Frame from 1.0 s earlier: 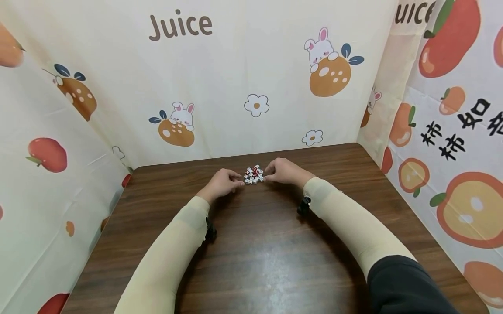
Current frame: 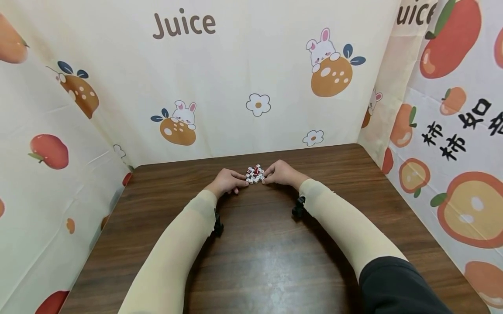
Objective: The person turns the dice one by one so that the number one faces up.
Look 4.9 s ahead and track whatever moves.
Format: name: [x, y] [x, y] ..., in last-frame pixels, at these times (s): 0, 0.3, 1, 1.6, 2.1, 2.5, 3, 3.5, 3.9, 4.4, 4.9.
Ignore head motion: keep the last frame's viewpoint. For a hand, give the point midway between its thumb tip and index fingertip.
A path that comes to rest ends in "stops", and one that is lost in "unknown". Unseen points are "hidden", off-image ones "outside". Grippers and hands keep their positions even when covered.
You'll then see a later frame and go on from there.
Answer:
small white die: [248, 181] [248, 180] [249, 180] [248, 183] [248, 183] [247, 183] [240, 187] [238, 189] stops
left hand: [248, 182] [249, 182] [249, 182] [249, 185] [249, 185] [248, 187] [241, 190] [238, 193] stops

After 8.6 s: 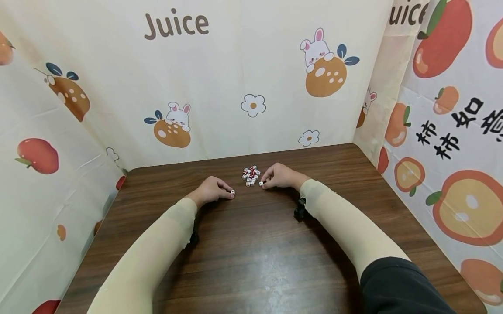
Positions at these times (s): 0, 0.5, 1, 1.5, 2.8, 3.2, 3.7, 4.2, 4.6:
small white die: [261, 183] [262, 181] [262, 182] [261, 183] [240, 191] stops
right hand: [263, 187] [265, 184] [263, 186] [262, 187] [240, 195] [239, 195] [240, 196] [239, 195] [247, 186]

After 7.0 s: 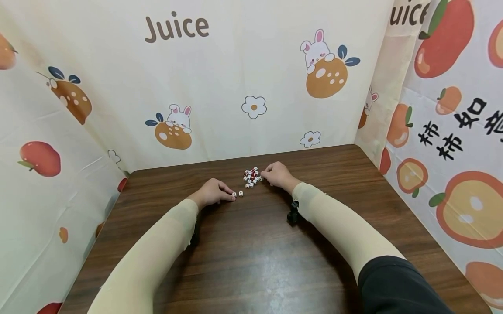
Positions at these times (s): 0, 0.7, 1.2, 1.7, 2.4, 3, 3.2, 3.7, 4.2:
small white die: [260, 178] [262, 178] [262, 178] [262, 178] [262, 178] [258, 183] [252, 186] [247, 192] [247, 192]
right hand: [263, 177] [266, 177] [266, 176] [263, 179] [262, 182] [257, 186] [252, 191] [247, 195] [246, 197]

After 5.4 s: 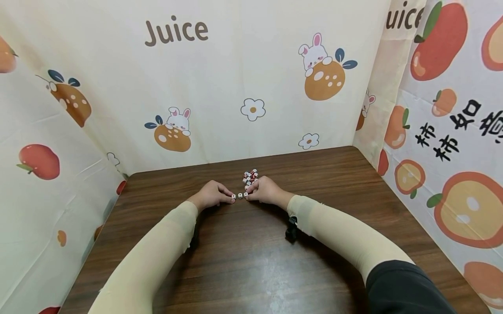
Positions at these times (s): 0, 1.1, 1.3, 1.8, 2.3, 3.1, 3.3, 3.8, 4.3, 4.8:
right hand: [246, 199] [253, 189] stops

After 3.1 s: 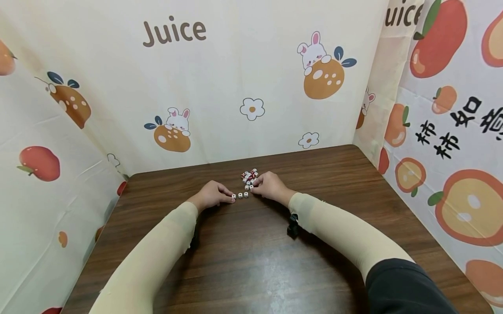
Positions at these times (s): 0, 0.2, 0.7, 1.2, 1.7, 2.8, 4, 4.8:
right hand: [251, 190] [251, 190] [252, 191] [253, 191] [253, 193] [252, 198] [261, 183] [257, 181]

